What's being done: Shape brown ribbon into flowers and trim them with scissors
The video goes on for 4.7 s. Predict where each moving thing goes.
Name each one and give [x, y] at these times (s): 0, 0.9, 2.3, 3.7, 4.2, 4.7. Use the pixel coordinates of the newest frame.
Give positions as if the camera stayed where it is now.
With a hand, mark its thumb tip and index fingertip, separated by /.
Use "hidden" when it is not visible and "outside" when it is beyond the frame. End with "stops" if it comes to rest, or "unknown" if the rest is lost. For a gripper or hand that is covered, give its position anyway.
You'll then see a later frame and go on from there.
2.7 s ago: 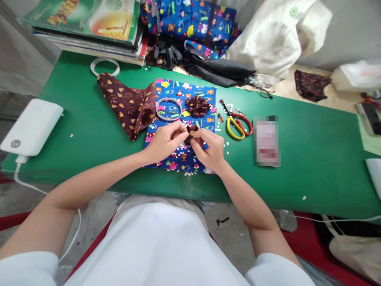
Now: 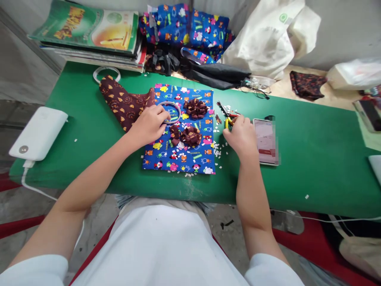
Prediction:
scissors with red and yellow handles: [228, 118] [229, 120] [206, 128] [198, 130] stops
thin white tape roll: [169, 113] [170, 104] [172, 105] [178, 110] stops
left hand: [164, 123]/[169, 121] [167, 115]/[172, 102] [172, 115]/[174, 111] [174, 121]/[177, 118] stops
right hand: [226, 129]/[232, 122] [232, 128]/[234, 122] [203, 132]/[210, 123] [194, 133]/[206, 130] [195, 133]/[207, 132] [196, 132]/[208, 134]

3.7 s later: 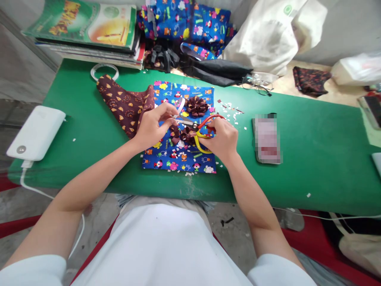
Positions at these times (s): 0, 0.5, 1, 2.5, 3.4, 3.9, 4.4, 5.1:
scissors with red and yellow handles: [199, 129] [199, 129] [199, 130] [197, 130] [218, 119] [219, 121] [226, 115] [226, 115]
thin white tape roll: [177, 108] [178, 107] [177, 107] [174, 105] [167, 109] stops
left hand: [174, 120]/[177, 116] [174, 120]/[178, 115] [175, 119]/[178, 114] [173, 117]/[176, 116] [173, 125]/[180, 120] [175, 124]/[181, 120] [193, 118]/[192, 115] [196, 115]/[196, 108]
right hand: [195, 131]/[206, 129] [195, 131]/[207, 131] [196, 130]/[208, 132] [194, 134]/[205, 134] [215, 123]/[226, 123] [219, 125]/[227, 125] [209, 116]/[210, 119] [203, 114]/[204, 124]

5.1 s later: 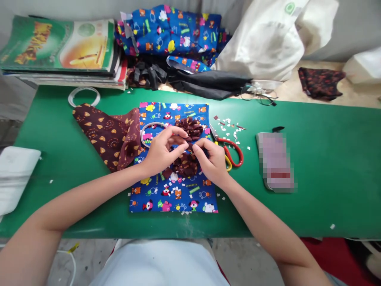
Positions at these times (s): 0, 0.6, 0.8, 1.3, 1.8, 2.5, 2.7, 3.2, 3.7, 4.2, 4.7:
left hand: [187, 145]/[186, 137] [187, 146]/[187, 139] [187, 144]/[187, 138] [187, 145]/[189, 144] [189, 147]/[187, 143] [185, 147]/[184, 144] [185, 147]/[185, 145] [186, 148]/[186, 146] [189, 149]/[191, 150] [189, 152]/[190, 155] [188, 152]/[190, 157]
right hand: [194, 144]/[196, 154] [189, 151]/[193, 156] [190, 149]/[195, 154] [192, 146]/[192, 146] [192, 146]/[190, 147] [193, 147]/[189, 148] [193, 148]/[189, 149] [192, 149]/[190, 151] [194, 149]/[193, 152] [192, 153]/[191, 158] [188, 155]/[195, 164]

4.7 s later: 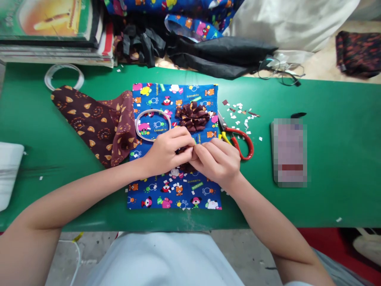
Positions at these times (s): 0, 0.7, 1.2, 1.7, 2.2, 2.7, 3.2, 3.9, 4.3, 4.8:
right hand: [191, 149]/[198, 159] [193, 147]/[198, 156] [195, 146]/[198, 155] [191, 148]/[199, 159] [197, 147]/[197, 155] [197, 145]/[197, 151] [199, 144]/[196, 150] [198, 143]/[200, 150] [198, 145]/[200, 152] [197, 147]/[201, 154]

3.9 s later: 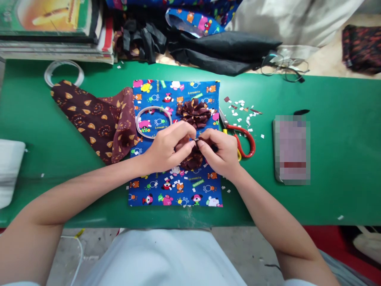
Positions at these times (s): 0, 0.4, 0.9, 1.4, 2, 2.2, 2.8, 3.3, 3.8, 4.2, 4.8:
left hand: [192, 141]/[192, 142] [193, 141]/[194, 145] [194, 142]/[195, 146] [190, 137]/[188, 143] [190, 135]/[192, 137] [193, 139]/[192, 139] [193, 143]/[193, 142] [188, 158]/[187, 161] [190, 170]/[183, 168] [191, 165]/[185, 167] [183, 156]/[189, 156]
right hand: [199, 140]/[201, 147] [200, 143]/[202, 149] [198, 144]/[202, 152] [200, 140]/[202, 145] [203, 145]/[199, 150] [199, 148]/[200, 152] [199, 146]/[198, 138] [195, 151]/[196, 146] [195, 151]/[192, 148] [197, 146]/[195, 141] [211, 131]/[208, 131]

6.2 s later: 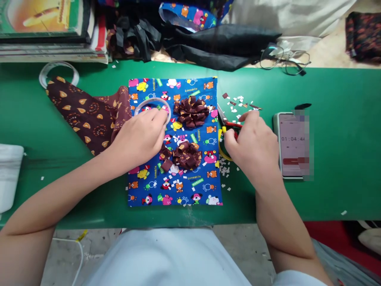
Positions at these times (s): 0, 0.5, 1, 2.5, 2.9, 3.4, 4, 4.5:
scissors with red and yellow handles: [228, 127] [228, 128] [234, 119] [203, 136] stops
thin white tape roll: [153, 114] [166, 97] [172, 100] [170, 99] [171, 100] [170, 100] [170, 101] [170, 105]
left hand: [164, 125]/[166, 126] [170, 114]/[176, 108] [170, 115]/[178, 96] [171, 124]/[175, 116] [171, 126]/[176, 115] [171, 124]/[174, 112] [168, 124]/[172, 119] [172, 128]/[178, 111]
right hand: [231, 130]/[236, 121] [225, 139]/[231, 124] [235, 131]/[237, 110] [198, 141]/[204, 123] [200, 140]/[205, 122] stops

